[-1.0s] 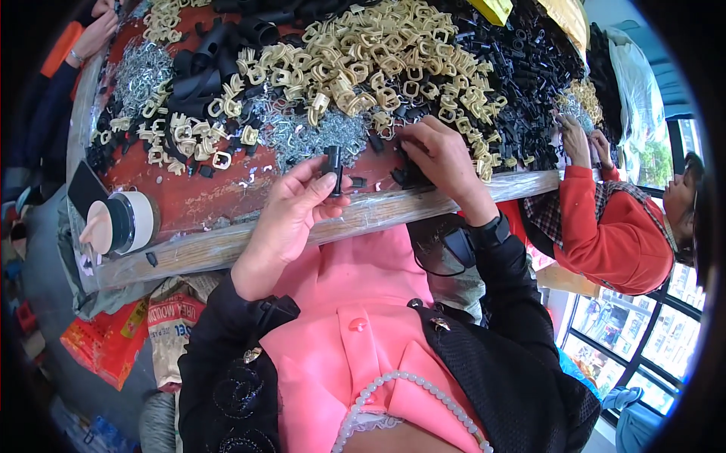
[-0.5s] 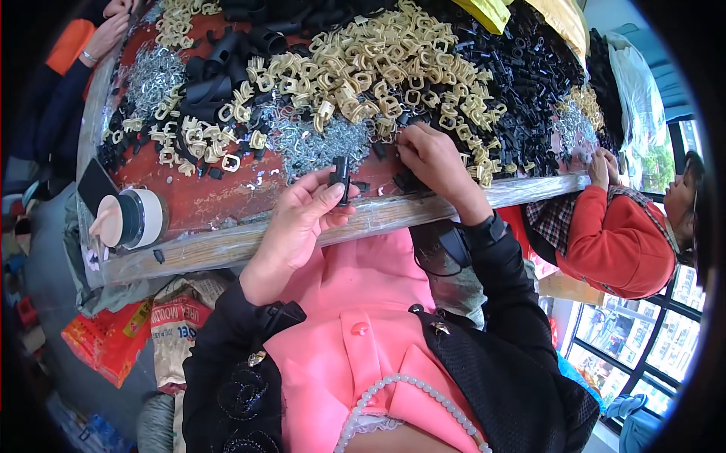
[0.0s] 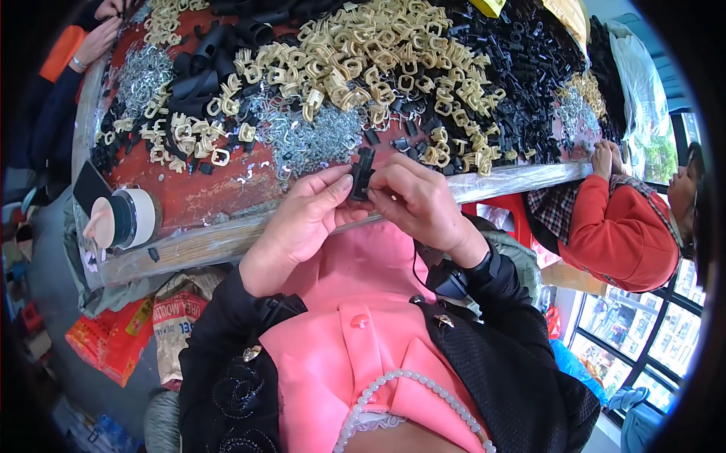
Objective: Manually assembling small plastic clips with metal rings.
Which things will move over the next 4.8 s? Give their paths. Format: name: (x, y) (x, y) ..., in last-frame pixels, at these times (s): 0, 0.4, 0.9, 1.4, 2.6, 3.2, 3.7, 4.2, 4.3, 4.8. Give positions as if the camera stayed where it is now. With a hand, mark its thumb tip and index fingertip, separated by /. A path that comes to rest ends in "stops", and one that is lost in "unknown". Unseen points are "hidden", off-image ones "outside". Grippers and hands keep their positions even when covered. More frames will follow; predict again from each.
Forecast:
black plastic clip body: (362, 176) (365, 186) (364, 159) (370, 180) hidden (367, 156) (361, 177) (366, 179) (366, 174) (322, 153)
left hand: (344, 175)/(361, 171) (350, 186)/(371, 180) (347, 165)/(343, 144) (355, 178)/(371, 174) (381, 156)/(386, 129) (346, 159)/(362, 153) (347, 182)/(362, 175) (354, 190)/(368, 182) (354, 185)/(368, 177) (306, 163)/(328, 155)
right hand: (378, 191)/(381, 184) (376, 202)/(378, 195) (404, 181)/(408, 180) (383, 192)/(387, 187) (428, 173)/(432, 174) (415, 181)/(419, 182) (370, 191)/(372, 185) (374, 194)/(374, 188) (375, 190)/(377, 184) (417, 156)/(416, 143)

